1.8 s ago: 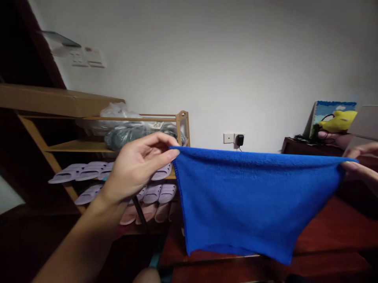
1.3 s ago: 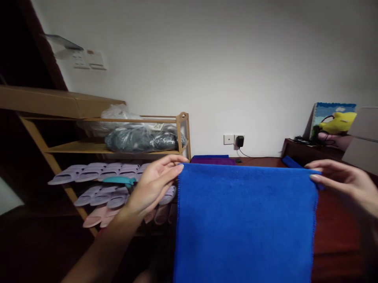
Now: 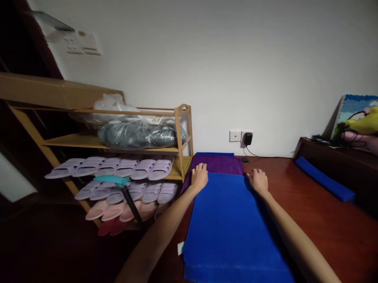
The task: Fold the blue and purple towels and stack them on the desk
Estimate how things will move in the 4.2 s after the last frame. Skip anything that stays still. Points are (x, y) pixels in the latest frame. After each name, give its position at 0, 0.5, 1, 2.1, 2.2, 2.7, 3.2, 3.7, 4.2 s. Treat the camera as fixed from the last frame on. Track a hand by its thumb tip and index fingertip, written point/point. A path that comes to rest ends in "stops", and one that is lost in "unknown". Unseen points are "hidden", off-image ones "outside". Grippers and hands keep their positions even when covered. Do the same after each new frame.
blue towel: (230, 220) (232, 222) (232, 223) (225, 199) (222, 193) (216, 175) (216, 175) (217, 179) (216, 180)
left hand: (208, 172)/(208, 166) (220, 188)/(218, 175) (219, 208)/(219, 191) (196, 153)/(193, 151) (193, 149)/(190, 147) (186, 134)/(181, 134) (192, 138)/(191, 139) (197, 151)/(196, 145) (206, 164)/(204, 160)
right hand: (247, 174)/(248, 171) (241, 187)/(243, 177) (247, 206)/(247, 190) (260, 160)/(261, 162) (260, 156)/(261, 158) (252, 139)/(256, 142) (240, 142)/(243, 142) (231, 155)/(234, 148) (227, 165)/(230, 160)

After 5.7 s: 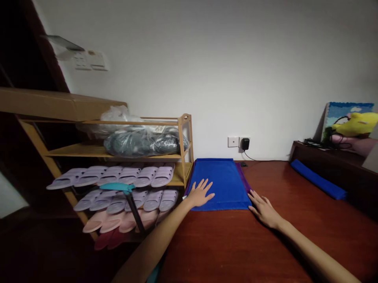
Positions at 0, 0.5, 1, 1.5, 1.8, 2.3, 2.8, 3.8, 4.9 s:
blue towel: (317, 179) (317, 179) (317, 179) (313, 183) (315, 188) (307, 195) (300, 227) (277, 258) (256, 242)
left hand: (215, 195)/(212, 183) (219, 191)/(215, 180) (224, 191)/(220, 180) (225, 192)/(221, 181) (224, 190)/(220, 182) (221, 190)/(220, 184) (235, 200)/(238, 199) (262, 210)/(260, 205) (232, 222)/(227, 203)
right hand: (248, 208)/(246, 195) (268, 220)/(260, 209) (321, 192)/(326, 188) (324, 197)/(327, 197) (321, 201)/(326, 204) (319, 217)/(314, 213) (296, 217)/(309, 221) (266, 228)/(269, 220) (272, 219)/(265, 205)

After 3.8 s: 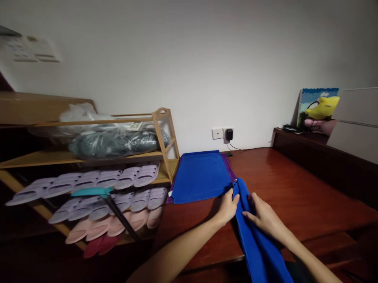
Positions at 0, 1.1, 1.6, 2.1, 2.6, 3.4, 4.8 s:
blue towel: (255, 232) (229, 221) (232, 218) (238, 217) (235, 217) (238, 219) (217, 214)
left hand: (242, 193)/(241, 189) (216, 208)/(211, 192) (216, 208)/(211, 191) unknown
right hand: (244, 208)/(248, 201) (252, 199)/(246, 189) (266, 209)/(259, 195) (257, 197)/(252, 187) (260, 197)/(256, 184) (256, 179)/(254, 174) (240, 171)/(241, 170)

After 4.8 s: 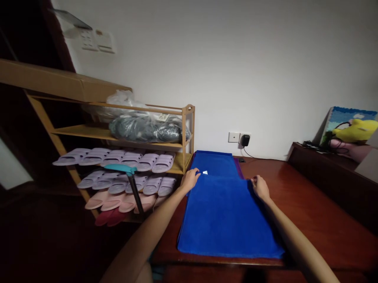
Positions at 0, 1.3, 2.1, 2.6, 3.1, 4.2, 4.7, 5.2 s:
blue towel: (227, 215) (223, 215) (252, 216) (256, 216) (259, 221) (245, 217) (243, 217) (244, 213)
left hand: (199, 174)/(200, 172) (209, 177)/(210, 174) (210, 192)/(210, 180) (213, 234)/(219, 210) (202, 177)/(202, 173) (192, 165)/(191, 167) (201, 186)/(201, 176) (210, 208)/(215, 192)
right hand: (252, 179)/(253, 178) (226, 175)/(226, 179) (288, 192)/(294, 188) (301, 218)/(299, 205) unknown

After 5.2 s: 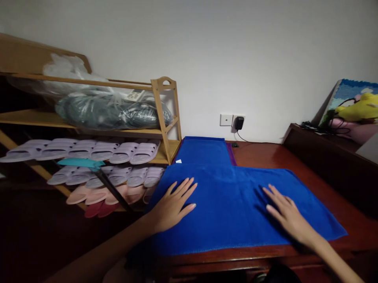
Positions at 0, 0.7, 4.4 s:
left hand: (195, 204)/(201, 185) (243, 175)/(240, 167) (239, 144)/(242, 144)
right hand: (269, 207)/(266, 189) (248, 267)/(249, 237) (299, 266)/(304, 248)

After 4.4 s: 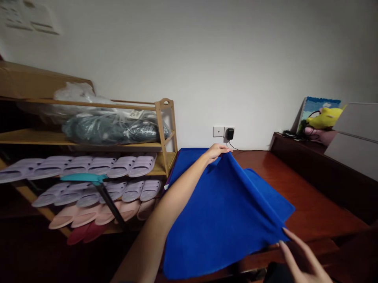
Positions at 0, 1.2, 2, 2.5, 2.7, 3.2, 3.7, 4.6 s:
blue towel: (227, 211) (257, 196) (266, 184) (249, 173) (236, 176) (222, 178) (217, 186) (219, 213)
left hand: (231, 152)/(233, 152) (220, 139)/(223, 140) (220, 130)/(220, 133) (198, 123)/(198, 129) (182, 122)/(182, 130) (154, 124)/(155, 132) (145, 127)/(148, 135) unknown
right hand: (282, 246)/(286, 233) (321, 172)/(327, 162) (337, 156)/(349, 146) (322, 147)/(330, 139) (311, 144)/(317, 138) (301, 142)/(304, 138) (298, 143)/(299, 140) (294, 150)/(293, 144)

